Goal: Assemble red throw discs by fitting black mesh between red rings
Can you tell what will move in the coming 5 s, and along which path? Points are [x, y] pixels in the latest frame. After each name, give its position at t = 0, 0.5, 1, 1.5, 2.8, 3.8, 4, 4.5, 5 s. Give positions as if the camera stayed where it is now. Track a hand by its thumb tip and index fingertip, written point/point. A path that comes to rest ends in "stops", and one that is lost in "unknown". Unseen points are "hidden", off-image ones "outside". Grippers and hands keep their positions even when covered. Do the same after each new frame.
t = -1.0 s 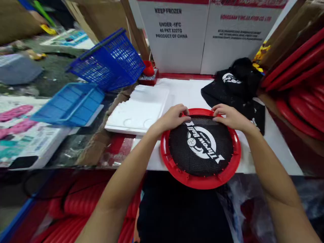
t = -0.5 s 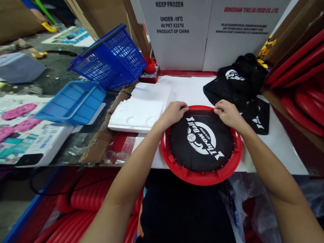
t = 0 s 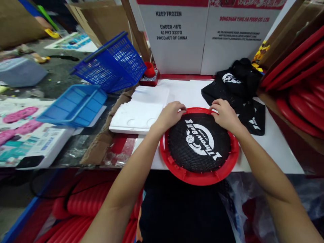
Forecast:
red ring with black logo mesh: [199, 145] [200, 152] [200, 150] [200, 153] [198, 152] [200, 141] [201, 139] [198, 137] [196, 146]
red plastic cover ring: hidden hidden hidden hidden hidden hidden outside outside [271, 148]
left hand: [186, 111]/[188, 113] [194, 119]/[195, 120] [192, 113]/[194, 113] [190, 114]/[196, 115] [200, 139]/[199, 121] [211, 156]/[206, 132] [210, 149]/[201, 129] [204, 150]/[197, 129] [190, 157]/[194, 150]
right hand: [212, 112]/[208, 112] [204, 118]/[204, 121] [204, 112]/[203, 115] [206, 117]/[205, 118] [201, 129]/[194, 119] outside outside outside [260, 176]/[264, 165]

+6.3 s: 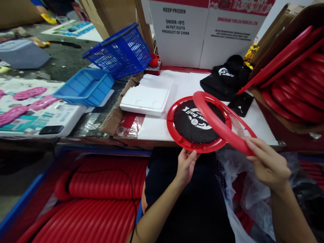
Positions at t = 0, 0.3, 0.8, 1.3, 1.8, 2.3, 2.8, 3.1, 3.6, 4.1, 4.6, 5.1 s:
red ring with black logo mesh: [198, 124] [201, 126] [198, 120] [202, 120] [203, 123] [201, 124] [201, 124] [204, 124] [208, 125] [215, 130] [220, 133] [222, 134]
red plastic cover ring: [225, 124] [210, 114] [209, 109] [207, 108] [204, 119] [201, 121] [201, 121] [204, 122] [209, 123] [217, 128] [220, 130] [223, 131]
left hand: [195, 151]/[194, 145] [203, 151]/[202, 141] [222, 140]/[214, 136] [214, 137]/[213, 132] [202, 138]/[208, 134] [200, 141]/[208, 138] [204, 146]/[209, 142] [204, 145]/[213, 141] [204, 142]/[210, 138] [207, 147]/[215, 141] [214, 150]/[223, 144] [219, 155]/[227, 148]
right hand: [246, 154]/[248, 143] [229, 136]/[222, 123] [243, 138]/[239, 115] [235, 127]/[231, 113] [235, 141]/[219, 117] [241, 148]/[229, 132] [239, 149]/[226, 133] [240, 148]/[226, 133] [235, 166]/[223, 142] [232, 160]/[233, 141] [252, 159]/[241, 143] [255, 162]/[245, 149]

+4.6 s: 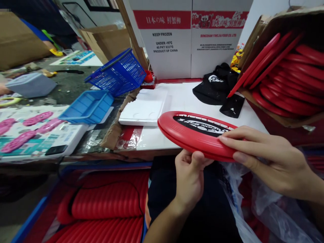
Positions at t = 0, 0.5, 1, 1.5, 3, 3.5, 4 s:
red ring with black logo mesh: [204, 135] [206, 136] [207, 135] [213, 128] [196, 82] [193, 83] [192, 83]
red plastic cover ring: [204, 132] [206, 133] [208, 133] [213, 125] [196, 82] [193, 83] [192, 83]
left hand: [198, 150]/[209, 145] [203, 154]/[213, 148] [198, 155]/[207, 152] [208, 161]/[207, 146] [191, 27]/[181, 61] [167, 33]/[169, 65] [153, 43]/[163, 73]
right hand: [236, 155]/[219, 141] [240, 158]/[224, 146] [220, 176]/[217, 150] [247, 140]/[240, 123] [230, 30]/[220, 49] [215, 48]/[212, 59] unknown

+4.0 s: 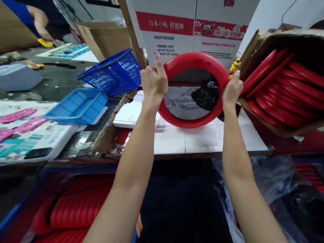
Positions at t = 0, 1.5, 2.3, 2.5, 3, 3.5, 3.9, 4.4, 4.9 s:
red ring with black logo mesh: [193, 90] [187, 94] [189, 97] [191, 97] [202, 111] [198, 109] [197, 93] [191, 90] [188, 88]
red plastic cover ring: [193, 90] [187, 94] [189, 97] [191, 97] [202, 109] [198, 108] [197, 93] [191, 90] [188, 88]
left hand: [158, 49]/[165, 79] [147, 85]/[160, 98] [147, 85]/[158, 101] [152, 84]/[158, 98] [205, 115]/[182, 102] [202, 61]/[186, 86] [168, 37]/[169, 69] [149, 77]/[155, 96] [139, 96]/[157, 98]

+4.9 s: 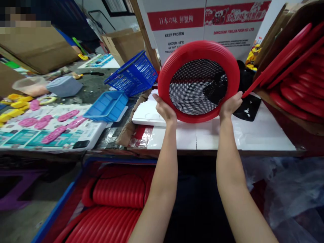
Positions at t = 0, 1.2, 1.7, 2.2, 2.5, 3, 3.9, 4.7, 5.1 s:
red ring with black logo mesh: [198, 83] [206, 72] [217, 85] [225, 107] [211, 95] [188, 81] [215, 89] [211, 118] [207, 143]
red plastic cover ring: [198, 83] [206, 71] [217, 83] [225, 104] [211, 93] [188, 80] [215, 88] [211, 116] [207, 141]
left hand: [152, 94]/[168, 95] [166, 109]/[168, 97] [174, 101]/[181, 94] [154, 110]/[170, 98] [150, 115]/[154, 94] [144, 110]/[154, 97] [140, 114]/[154, 92] unknown

